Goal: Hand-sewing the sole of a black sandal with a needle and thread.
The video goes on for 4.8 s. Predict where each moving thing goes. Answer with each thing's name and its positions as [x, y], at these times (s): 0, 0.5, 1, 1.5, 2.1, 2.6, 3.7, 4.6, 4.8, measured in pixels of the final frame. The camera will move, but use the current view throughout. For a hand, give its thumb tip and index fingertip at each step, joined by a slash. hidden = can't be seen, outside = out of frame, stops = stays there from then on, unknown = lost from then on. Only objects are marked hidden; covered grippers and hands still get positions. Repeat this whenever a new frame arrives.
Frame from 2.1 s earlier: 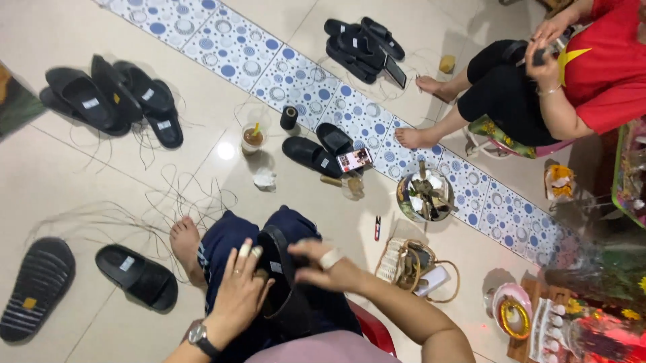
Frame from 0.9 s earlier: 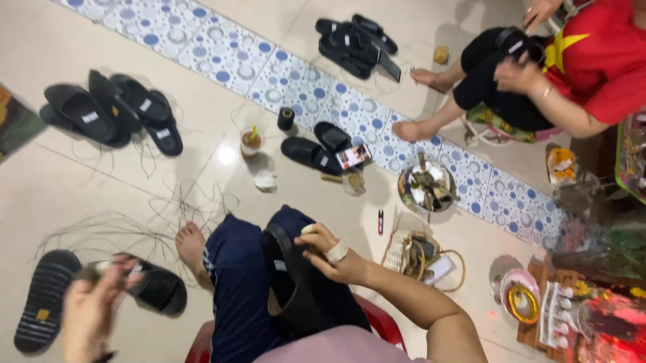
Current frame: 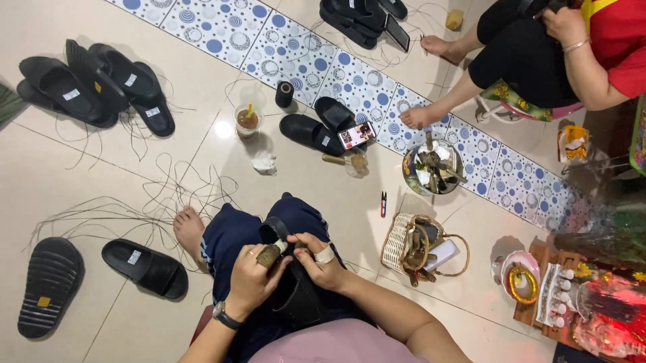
wooden-handled sewing needle (awl): [301, 247] [299, 246] [299, 245] [295, 232] [295, 231] [295, 230] stops
left hand: [289, 259]/[280, 252] [288, 260]/[280, 253] [288, 260]/[279, 256] [289, 260]/[278, 258] [288, 260]/[279, 255] [289, 259]/[278, 257] [282, 266]/[271, 272] [231, 277]/[232, 272] [294, 265]/[288, 254]
right hand: [298, 251]/[292, 239] [298, 252]/[294, 238] [297, 250]/[290, 238] [289, 236]/[282, 224] [291, 234]/[284, 222] [292, 234]/[286, 222] [295, 233]/[287, 222] stops

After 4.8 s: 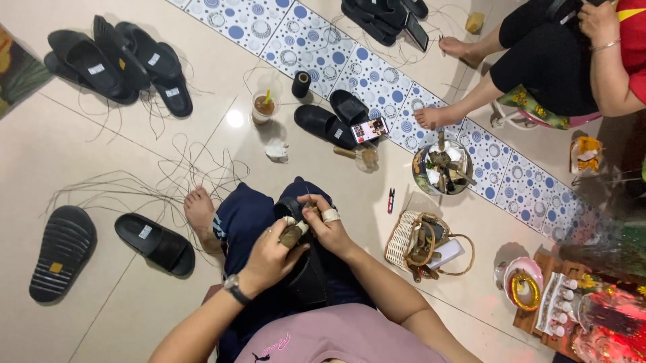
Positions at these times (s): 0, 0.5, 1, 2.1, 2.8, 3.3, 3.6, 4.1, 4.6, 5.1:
black slide sandal: [304, 258] [304, 255] [299, 253] [294, 245] [303, 252] [306, 244] [297, 243] [285, 239] [288, 238] [287, 233]
wooden-handled sewing needle (awl): [311, 206] [318, 189] [353, 144] hidden [305, 229] [318, 235] [326, 238] [323, 233] [319, 228] hidden
left hand: [306, 242]/[300, 231] [301, 244]/[300, 234] [281, 242]/[276, 238] [301, 231]/[287, 227] [295, 243]/[299, 240] [310, 236]/[302, 216] [304, 241]/[292, 227] [260, 224]/[257, 228] [280, 231]/[272, 242] [303, 235]/[290, 233]
right hand: [306, 208]/[299, 199] [312, 192]/[306, 181] [341, 147]/[346, 112] [325, 232]/[305, 223] [315, 235]/[307, 227] [346, 232]/[319, 220] [317, 241]/[314, 236] [384, 190]/[379, 184] [316, 231]/[301, 214] [315, 222]/[300, 210]

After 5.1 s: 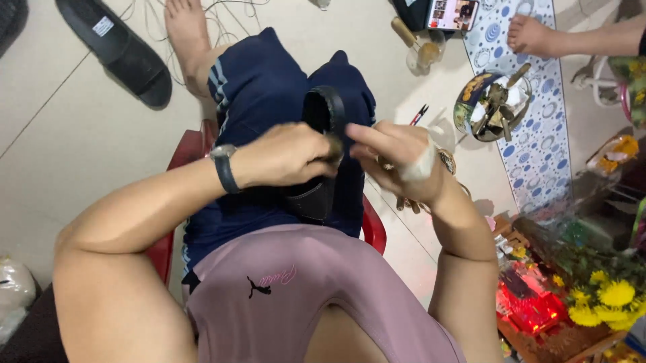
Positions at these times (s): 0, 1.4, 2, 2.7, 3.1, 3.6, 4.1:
wooden-handled sewing needle (awl): hidden [335, 143] [353, 164] [434, 155] [392, 153] [353, 151] hidden
black sewing thread: hidden [325, 140] [350, 136] [384, 130] [202, 73] [319, 97] [300, 122]
left hand: [336, 161]/[318, 147] [322, 144]/[320, 128] [314, 158]/[301, 147] [335, 136]/[324, 113] [189, 67]/[182, 29] [314, 40]/[320, 65] [314, 152]/[310, 139]
right hand: [360, 152]/[352, 131] [348, 153]/[339, 137] [339, 164]/[330, 159] [455, 144]/[441, 144] [478, 124]/[482, 109] [356, 128]/[333, 120] [360, 148]/[347, 136]

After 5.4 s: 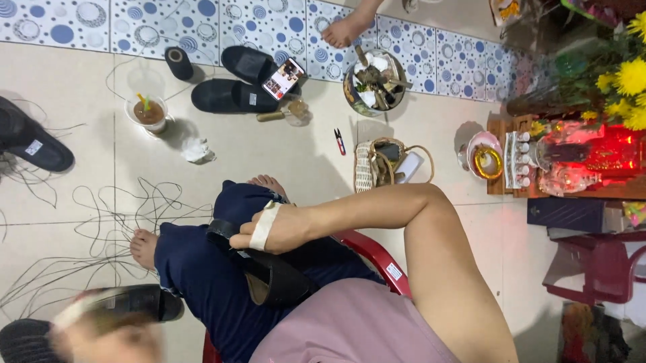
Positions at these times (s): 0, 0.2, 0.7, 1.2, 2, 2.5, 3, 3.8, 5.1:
black slide sandal: [264, 268] [264, 274] [267, 270] [247, 270] [232, 282] [223, 293] [217, 284] [217, 284] [241, 282]
right hand: [258, 239]/[242, 241] [259, 242]/[247, 244] [260, 239]/[246, 241] [258, 245]/[244, 242] [284, 229]/[260, 227] [252, 252]/[240, 248] [271, 208]/[253, 200] [236, 254]/[220, 248] [249, 237]/[239, 235]

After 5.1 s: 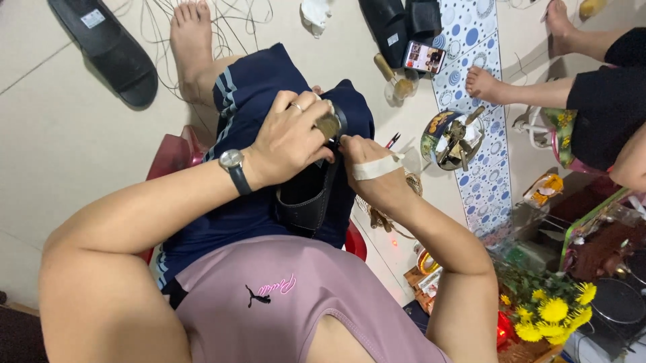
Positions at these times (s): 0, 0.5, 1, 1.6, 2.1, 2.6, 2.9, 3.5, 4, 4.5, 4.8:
black slide sandal: [311, 176] [316, 175] [320, 172] [312, 167] [315, 177] [325, 183] [319, 170] [315, 171] [318, 169] [321, 167] [316, 171]
wooden-handled sewing needle (awl): hidden [343, 146] [362, 167] [531, 174] [467, 172] [386, 169] [374, 161] [354, 149] [340, 140] hidden hidden
black sewing thread: hidden [334, 141] [309, 123] [274, 98] [289, 114] [301, 126] [307, 133] [320, 134] [333, 135] [314, 140] hidden
left hand: [342, 154]/[319, 138] [328, 144]/[322, 139] [342, 155]/[325, 136] [208, 53]/[203, 63] [354, 155]/[330, 165] [328, 159]/[319, 144] [186, 46]/[167, 40] [346, 156]/[322, 130] [332, 144]/[321, 139] [139, 16]/[127, 20] [330, 156]/[314, 132]
right hand: [347, 150]/[341, 139] [348, 157]/[345, 138] [352, 168]/[347, 159] [597, 164]/[585, 174] [359, 151]/[357, 136] [362, 164]/[364, 136] [371, 154]/[351, 142] [360, 153]/[344, 135] [351, 152]/[349, 135] [388, 160]/[372, 145] [376, 149]/[353, 135]

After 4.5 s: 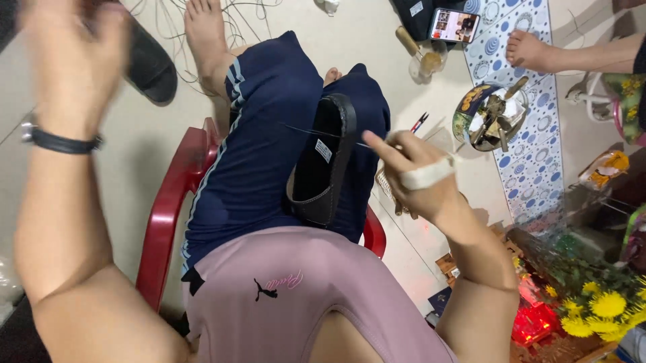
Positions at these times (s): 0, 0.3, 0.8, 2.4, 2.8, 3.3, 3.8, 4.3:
wooden-handled sewing needle (awl): hidden hidden hidden [561, 157] [373, 143] [362, 139] [352, 134] [341, 129]
black sewing thread: [311, 132] hidden hidden [284, 98] [296, 108] [310, 119] [323, 130] hidden
left hand: [131, 19]/[119, 25] [326, 149]/[310, 125] [342, 157]/[330, 147] [252, 85]/[241, 89] [328, 137]/[317, 136] [342, 158]/[344, 139] [267, 96]/[278, 82] [344, 145]/[329, 117]
right hand: [395, 149]/[372, 135] [381, 138]/[354, 125] [358, 142]/[351, 124] [640, 134]/[625, 131] [361, 146]/[359, 120] [361, 150]/[367, 117] [378, 134]/[352, 123] [361, 138]/[346, 125]

